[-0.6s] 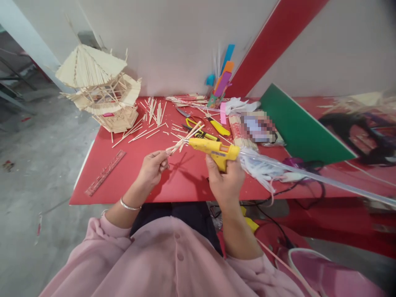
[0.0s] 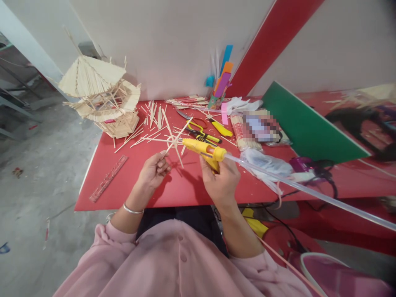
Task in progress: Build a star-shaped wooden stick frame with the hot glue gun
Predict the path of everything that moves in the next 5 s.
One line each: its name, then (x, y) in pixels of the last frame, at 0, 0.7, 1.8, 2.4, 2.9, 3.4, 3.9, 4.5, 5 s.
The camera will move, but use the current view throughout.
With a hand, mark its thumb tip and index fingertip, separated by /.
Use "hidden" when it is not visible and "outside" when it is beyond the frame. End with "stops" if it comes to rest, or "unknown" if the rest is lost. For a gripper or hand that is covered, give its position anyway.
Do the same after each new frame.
yellow hot glue gun: (207, 151) (196, 140) (199, 149) (198, 149) (191, 152) (190, 151) (189, 156) (187, 162) (193, 156)
star-shaped wooden stick frame: (174, 141) (175, 140) (167, 138) (165, 136) (167, 137) (169, 138) (162, 134) (160, 132) (159, 132)
left hand: (167, 150)/(163, 157) (167, 150)/(167, 156) (160, 149)/(159, 156) (159, 148)/(161, 152) (163, 149)/(163, 153) (163, 151)/(163, 153) (157, 145)/(159, 149) stops
right hand: (202, 158)/(206, 156) (192, 148)/(197, 144) (194, 155)/(198, 155) (195, 155)/(200, 153) (189, 157)/(191, 151) (190, 156)/(191, 144) (190, 161)/(190, 150) (193, 165)/(190, 155) (189, 162)/(193, 152)

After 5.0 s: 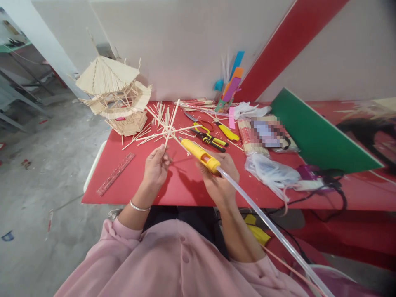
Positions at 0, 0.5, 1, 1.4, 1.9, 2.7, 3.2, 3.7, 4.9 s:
yellow hot glue gun: (202, 156) (184, 159) (184, 156) (187, 161) (189, 156) (185, 146) (188, 144) (191, 141) (190, 154)
right hand: (198, 162)/(202, 152) (192, 164)/(187, 153) (192, 161)/(188, 150) (191, 166)/(189, 154) (189, 162)/(190, 150) (181, 152)/(186, 153) (183, 150)/(187, 147) (186, 148)/(189, 146) (186, 159)/(188, 159)

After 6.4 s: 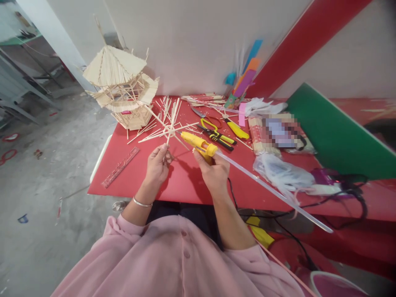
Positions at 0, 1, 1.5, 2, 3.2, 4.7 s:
yellow hot glue gun: (200, 146) (209, 147) (238, 171) (255, 185) (199, 158) (211, 157)
star-shaped wooden stick frame: (170, 130) (172, 130) (168, 154) (171, 159) stops
left hand: (167, 142)/(167, 148) (165, 145)/(164, 150) (159, 160)/(161, 163) (163, 165)/(162, 165) (157, 164)/(159, 166) (160, 144)/(163, 146)
right hand: (196, 151)/(198, 151) (204, 153)/(205, 153) unknown

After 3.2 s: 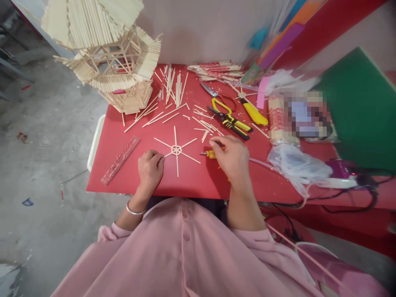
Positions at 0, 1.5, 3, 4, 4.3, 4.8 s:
yellow hot glue gun: (213, 154) (226, 157) stops
short wooden stick piece: (187, 117) (187, 117) (187, 117) (170, 135) (166, 132) (169, 133)
left hand: (161, 156)/(163, 158) (163, 134)/(167, 135) (161, 133)/(165, 133) (171, 132)/(167, 134) (169, 132)/(166, 132) (169, 134)/(169, 133)
right hand: (213, 142)/(210, 142) (200, 128)/(200, 127) (189, 121)/(190, 120) (173, 135)/(171, 139) (183, 141)/(180, 143) (228, 135)/(225, 135)

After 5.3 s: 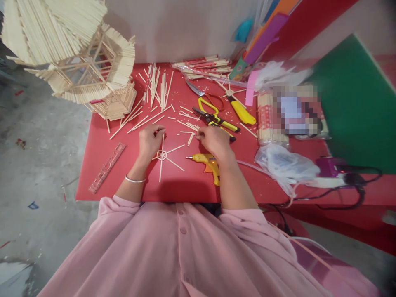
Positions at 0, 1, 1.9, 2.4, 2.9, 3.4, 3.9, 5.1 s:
short wooden stick piece: (163, 130) hidden (154, 147) (154, 148) (155, 148) (155, 149) (156, 149) hidden
left hand: (163, 131)/(166, 131) (154, 149)/(158, 151) (157, 145)/(154, 148) (155, 151)/(160, 152) (161, 153)/(164, 154) (154, 146)/(156, 148) (158, 149)/(155, 148) (164, 136)/(169, 137)
right hand: (198, 137)/(198, 138) (163, 151)/(165, 154) (168, 145)/(167, 148) (170, 152)/(171, 154) (170, 152)/(169, 154) (214, 169)/(218, 164) (214, 174)/(216, 170) (180, 135)/(177, 138)

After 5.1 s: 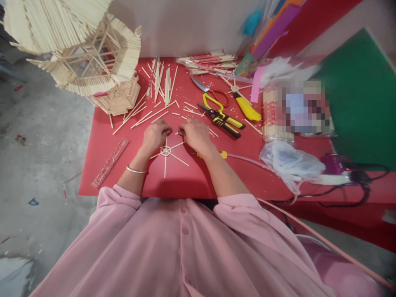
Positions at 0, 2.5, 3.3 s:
yellow-handled scissors: (207, 92) (214, 75) (185, 146)
left hand: (167, 132)/(173, 133) (165, 117)/(160, 115) (172, 120)/(167, 123)
right hand: (184, 131)/(180, 133) (207, 87)/(218, 64) (180, 150)/(187, 134)

